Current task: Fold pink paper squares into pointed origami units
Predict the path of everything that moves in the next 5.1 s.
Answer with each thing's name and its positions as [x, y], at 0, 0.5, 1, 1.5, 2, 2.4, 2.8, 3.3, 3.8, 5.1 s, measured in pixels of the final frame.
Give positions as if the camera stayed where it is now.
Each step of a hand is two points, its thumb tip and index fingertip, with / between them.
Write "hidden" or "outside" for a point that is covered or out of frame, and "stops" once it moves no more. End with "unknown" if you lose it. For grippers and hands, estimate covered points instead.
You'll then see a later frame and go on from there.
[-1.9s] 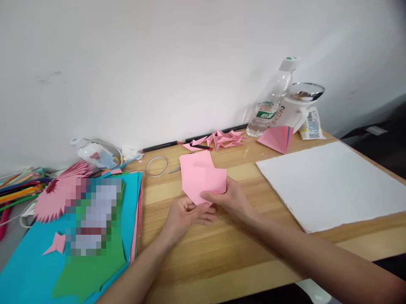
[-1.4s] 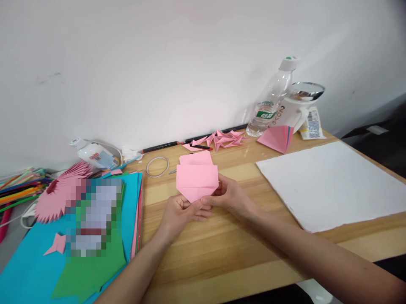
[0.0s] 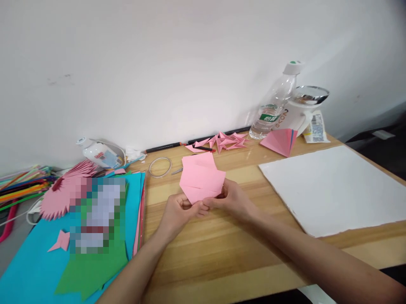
partly folded pink paper square: [202, 183] [202, 183] [201, 182] [203, 187] [192, 185] [195, 188] [195, 191] [197, 192] [197, 192] [198, 187]
left hand: [209, 205]/[207, 204] [209, 206]/[206, 198] [206, 203]/[203, 196] [204, 210]/[202, 203] [185, 184]/[191, 189] [187, 185]/[194, 183] [187, 186]/[194, 183] [189, 186]/[195, 184] [193, 192]/[198, 187] [202, 201]/[205, 192]
right hand: [203, 203]/[204, 191] [206, 200]/[207, 183] [211, 191]/[214, 174] [222, 170]/[224, 171] [209, 193]/[202, 187] [201, 210]/[198, 203] [204, 207]/[199, 199] [203, 210]/[201, 204] [201, 209]/[203, 203] [205, 197]/[207, 197]

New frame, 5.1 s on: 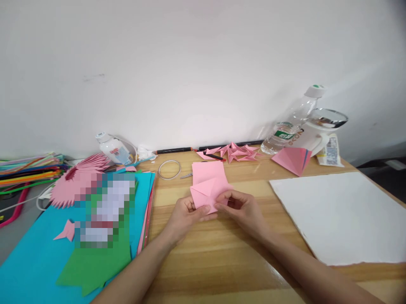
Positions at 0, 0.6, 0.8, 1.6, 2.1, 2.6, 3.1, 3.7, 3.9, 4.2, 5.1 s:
left hand: [214, 209]/[216, 200] [210, 202]/[214, 204] [212, 204]/[216, 209] [218, 214]/[218, 212] [213, 203]/[214, 209] [214, 203]/[212, 210] [216, 206]/[215, 210] [218, 214]/[217, 213] [220, 219]/[219, 214] [219, 220]/[219, 216] [216, 210]/[218, 215]
right hand: [216, 205]/[217, 205] [215, 206]/[214, 207] [215, 207]/[216, 204] [217, 204]/[217, 202] [216, 209]/[216, 201] [215, 210]/[215, 204] [215, 210]/[215, 205] [215, 209]/[215, 205] [215, 210]/[215, 205] [214, 211]/[214, 207] [214, 213]/[214, 208]

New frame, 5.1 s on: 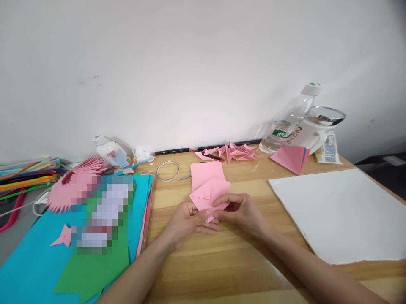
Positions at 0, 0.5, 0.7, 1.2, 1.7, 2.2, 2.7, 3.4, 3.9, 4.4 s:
partly folded pink paper square: [209, 196] [208, 197] [208, 198] [208, 199] [209, 202] [206, 197] [207, 192] [211, 190] [210, 191] [199, 197]
left hand: [215, 212]/[217, 216] [219, 219]/[218, 217] [219, 220]/[218, 218] [220, 223]/[217, 218] [220, 225]/[218, 217] [215, 220]/[212, 212] [213, 211]/[210, 216] [214, 208]/[213, 208] [210, 209]/[208, 205] [197, 192]/[199, 191]
right hand: [213, 215]/[213, 209] [213, 215]/[212, 210] [212, 212]/[212, 210] [213, 221]/[210, 211] [220, 215]/[214, 195] [227, 192]/[225, 179] [214, 209]/[211, 195] [215, 204]/[215, 200] [225, 188]/[226, 182] [215, 202]/[213, 202]

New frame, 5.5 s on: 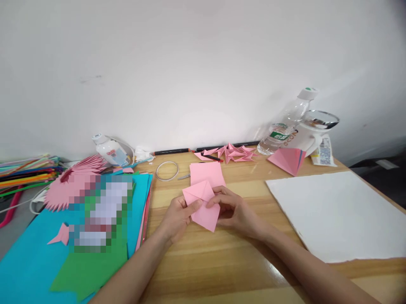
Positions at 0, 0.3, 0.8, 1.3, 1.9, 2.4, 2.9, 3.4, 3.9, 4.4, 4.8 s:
partly folded pink paper square: [202, 203] [202, 205] [201, 207] [202, 205] [207, 198] [206, 200] [209, 195] [209, 196] stops
left hand: [205, 200]/[207, 197] [203, 198]/[207, 196] [205, 200]/[206, 197] [208, 204]/[211, 202] [213, 208]/[217, 202] [215, 209]/[216, 207] [215, 214]/[215, 204] [211, 205]/[215, 208] [214, 212]/[214, 213] [211, 205]/[214, 208] [211, 204]/[213, 208]
right hand: [211, 223]/[208, 211] [212, 227]/[207, 213] [211, 228]/[205, 218] [209, 218]/[215, 219] [212, 205]/[216, 210] [213, 205]/[216, 206] [215, 204]/[214, 201] stops

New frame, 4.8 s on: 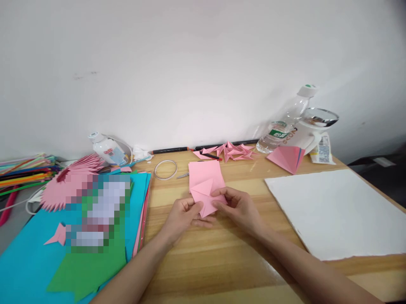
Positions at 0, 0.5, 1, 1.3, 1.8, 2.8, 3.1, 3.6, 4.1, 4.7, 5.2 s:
partly folded pink paper square: [206, 198] [205, 198] [204, 199] [205, 199] [202, 195] [201, 194] [201, 193] [199, 191] [199, 192] [204, 196] [205, 198]
left hand: [210, 203]/[211, 207] [212, 206]/[214, 207] [211, 206]/[213, 207] [212, 207]/[214, 209] [206, 201]/[209, 203] [205, 201]/[207, 202] [206, 200]/[207, 201] [204, 199]/[205, 198] [201, 196]/[206, 198] [208, 203]/[211, 208] [210, 204]/[212, 211]
right hand: [213, 202]/[212, 198] [213, 203]/[212, 199] [212, 204]/[212, 201] [212, 205]/[212, 202] [214, 206]/[215, 188] [212, 205]/[209, 207] [213, 202]/[215, 208] [216, 199]/[216, 204] [216, 198]/[218, 205] [215, 211]/[213, 206] [211, 212]/[211, 207]

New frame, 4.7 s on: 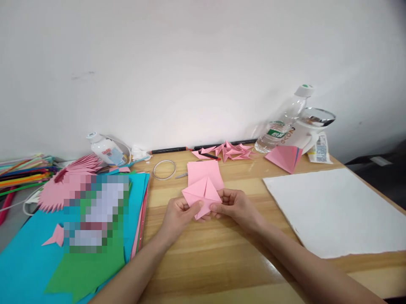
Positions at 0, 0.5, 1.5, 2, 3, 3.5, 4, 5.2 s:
partly folded pink paper square: [202, 196] [204, 198] [206, 198] [207, 198] [210, 195] [210, 196] [210, 197] [206, 209]
left hand: [207, 203]/[209, 208] [209, 204]/[210, 211] [212, 211]/[212, 213] [212, 214]/[213, 211] [209, 204]/[214, 210] [210, 207]/[213, 217] [216, 218]/[216, 221] [198, 242]/[200, 224]
right hand: [213, 211]/[211, 206] [210, 212]/[210, 207] [211, 208]/[208, 198] [213, 206]/[208, 196] [214, 203]/[210, 192] [210, 210]/[209, 194] [211, 212]/[208, 195] [213, 221]/[207, 205]

